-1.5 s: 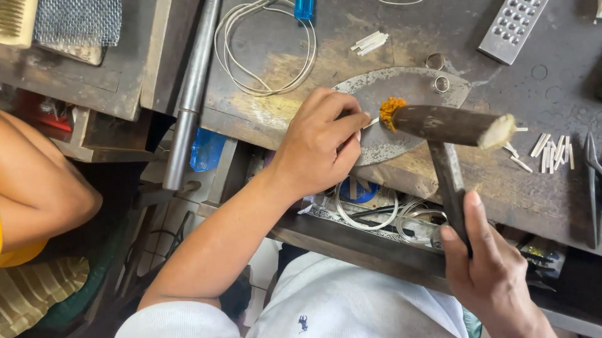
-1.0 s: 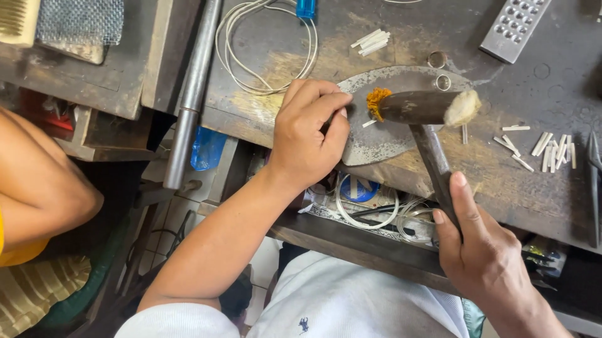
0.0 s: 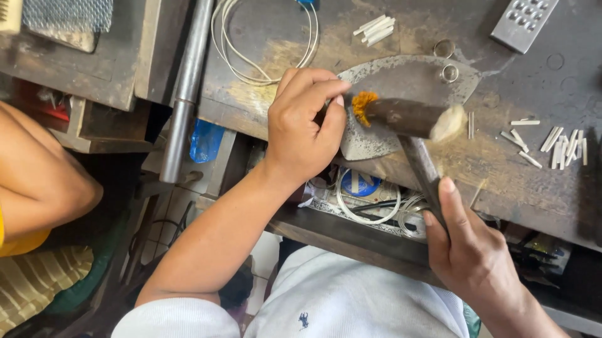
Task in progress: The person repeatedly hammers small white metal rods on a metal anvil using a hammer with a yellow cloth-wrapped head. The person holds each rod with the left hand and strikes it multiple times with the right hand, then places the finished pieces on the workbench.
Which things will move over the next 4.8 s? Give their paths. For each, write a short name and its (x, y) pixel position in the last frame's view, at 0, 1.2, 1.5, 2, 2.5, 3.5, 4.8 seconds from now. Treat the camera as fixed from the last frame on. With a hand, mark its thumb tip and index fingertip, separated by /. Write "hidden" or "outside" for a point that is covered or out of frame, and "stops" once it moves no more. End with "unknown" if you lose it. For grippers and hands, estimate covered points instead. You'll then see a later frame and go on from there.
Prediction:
hammer with yellow cloth-wrapped head: (407, 122) (438, 102) (498, 91) (494, 98) (470, 112) (414, 114) (475, 108)
small white metal rod: hidden (381, 112) (396, 144) (386, 119) (382, 108) hidden (394, 120)
left hand: (334, 96)/(347, 85) (369, 121)/(371, 107) (389, 155)/(379, 151) (377, 121)/(379, 114) (351, 106)/(362, 101) (345, 101)/(349, 93) (391, 145)/(381, 130)
right hand: (428, 220)/(450, 186) (450, 215)/(477, 177) (472, 215)/(522, 180) (470, 220)/(516, 185) (462, 228)/(508, 196) (433, 216)/(454, 180) (466, 223)/(506, 188)

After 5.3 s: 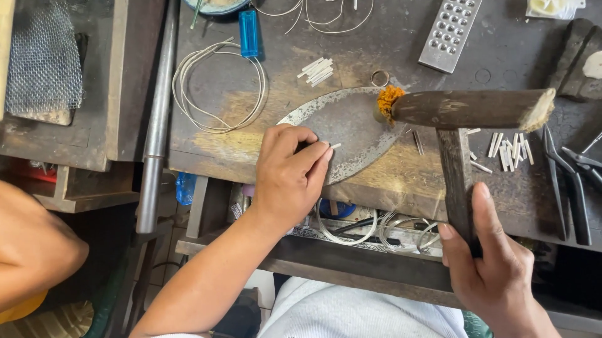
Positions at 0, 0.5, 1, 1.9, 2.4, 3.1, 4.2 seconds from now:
hammer with yellow cloth-wrapped head: (452, 115) (481, 136) (440, 129) (382, 140) (368, 150) (435, 125) (371, 146)
small white metal rod: (334, 146) (337, 153) (330, 145) (317, 149) (319, 144) (323, 138) (321, 153)
left hand: (328, 147)/(326, 148) (336, 173)/(333, 171) (339, 172)/(330, 162) (300, 148)/(303, 148) (294, 143)/(298, 143) (332, 169)/(326, 151) (299, 144)/(298, 139)
right hand: (448, 232)/(483, 192) (458, 247)/(475, 220) (439, 232)/(474, 191) (405, 223)/(418, 190) (397, 231)/(404, 195) (435, 224)/(465, 188) (396, 228)/(404, 192)

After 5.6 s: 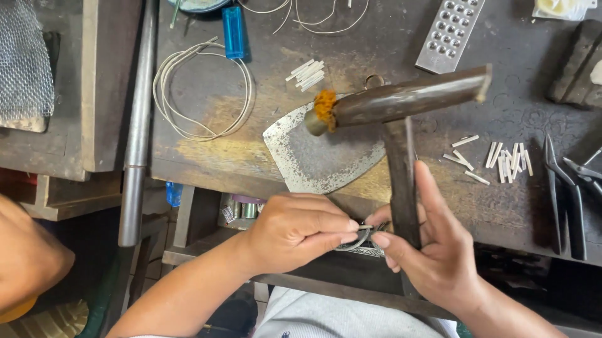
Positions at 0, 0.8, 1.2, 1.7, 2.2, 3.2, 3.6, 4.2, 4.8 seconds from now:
hammer with yellow cloth-wrapped head: (395, 107) (364, 116) (361, 118) (374, 116) (382, 148) (373, 152) (290, 146) (262, 165) (358, 146)
small white metal rod: (365, 227) (361, 234) (362, 234) (337, 196) (315, 163) (310, 169) hidden hidden (342, 219)
left hand: (352, 237)/(354, 229) (351, 232)/(347, 234) (352, 227)/(348, 236) (306, 171)/(310, 184) (300, 170)/(300, 181) (301, 168)/(297, 179) (310, 193)/(307, 197) (320, 207)/(328, 212) (331, 213)/(339, 207)
right hand: (381, 242)/(425, 168) (370, 240)/(399, 170) (370, 238)/(398, 171) (378, 233)/(411, 173) (409, 241)/(427, 205) (406, 241)/(416, 200) (336, 233)/(353, 192) (330, 215)/(336, 195) (356, 213)/(395, 191)

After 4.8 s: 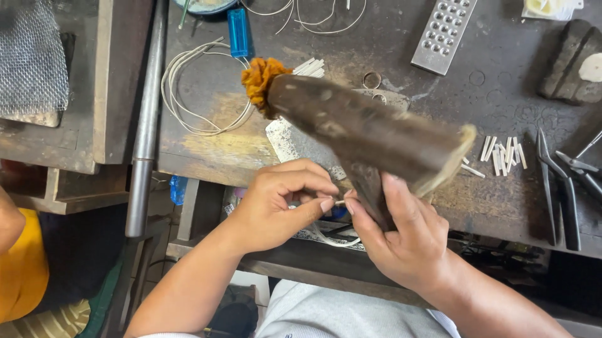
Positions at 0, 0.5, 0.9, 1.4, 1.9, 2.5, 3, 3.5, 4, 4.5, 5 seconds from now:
hammer with yellow cloth-wrapped head: (356, 136) (390, 69) (371, 74) (373, 130) (359, 146) (363, 140) (417, 108) (409, 114) (409, 109) (421, 103) (382, 152)
small white metal rod: (340, 202) (338, 196) (333, 196) (317, 155) hidden hidden (315, 150) (317, 154) (318, 165) (314, 162) (300, 164)
left hand: (330, 199)/(337, 194) (328, 200)/(328, 202) (323, 201)/(320, 205) (299, 161)/(299, 170) (301, 156)/(291, 172) (302, 159)/(297, 168) (302, 155)/(307, 152) (315, 168)/(313, 169) (316, 194)/(312, 180) (324, 189)/(315, 167) (278, 156)/(279, 156)
right hand: (354, 201)/(390, 177) (355, 196)/(405, 138) (347, 190)/(394, 140) (400, 223)/(419, 187) (400, 233)/(404, 194) (401, 228)/(407, 188) (418, 214)/(447, 157) (418, 218)/(441, 161) (420, 217)/(445, 163) (423, 216)/(451, 161) (404, 242)/(419, 207)

